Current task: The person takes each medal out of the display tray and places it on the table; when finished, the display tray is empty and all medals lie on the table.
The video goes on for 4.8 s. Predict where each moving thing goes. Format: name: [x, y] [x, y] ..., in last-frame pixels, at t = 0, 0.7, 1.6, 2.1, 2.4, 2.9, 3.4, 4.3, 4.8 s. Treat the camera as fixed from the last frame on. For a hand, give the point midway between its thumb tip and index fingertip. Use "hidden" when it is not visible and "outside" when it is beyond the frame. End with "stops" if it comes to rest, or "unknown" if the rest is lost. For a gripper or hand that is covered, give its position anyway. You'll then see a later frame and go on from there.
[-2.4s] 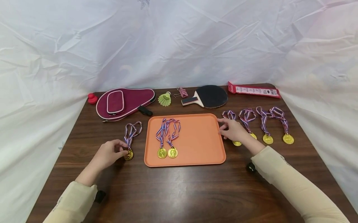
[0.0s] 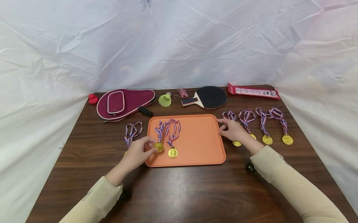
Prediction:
gold medal with striped ribbon: [159, 147] [137, 131] [110, 142] [111, 155] [110, 157] stops
left hand: [157, 148] [134, 133] [106, 144] [108, 156] [107, 158] [109, 150] [151, 150] [171, 154] [169, 152]

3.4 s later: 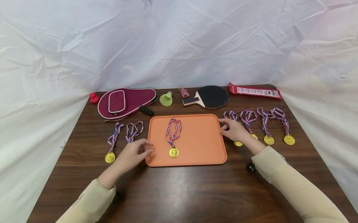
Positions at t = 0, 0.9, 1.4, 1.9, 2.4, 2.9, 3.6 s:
gold medal with striped ribbon: [174, 152] [174, 153] [173, 151] [157, 143] [124, 136] [97, 135] [92, 153]
left hand: [152, 149] [172, 154] [170, 152] [153, 144] [119, 137] [91, 138] [87, 153]

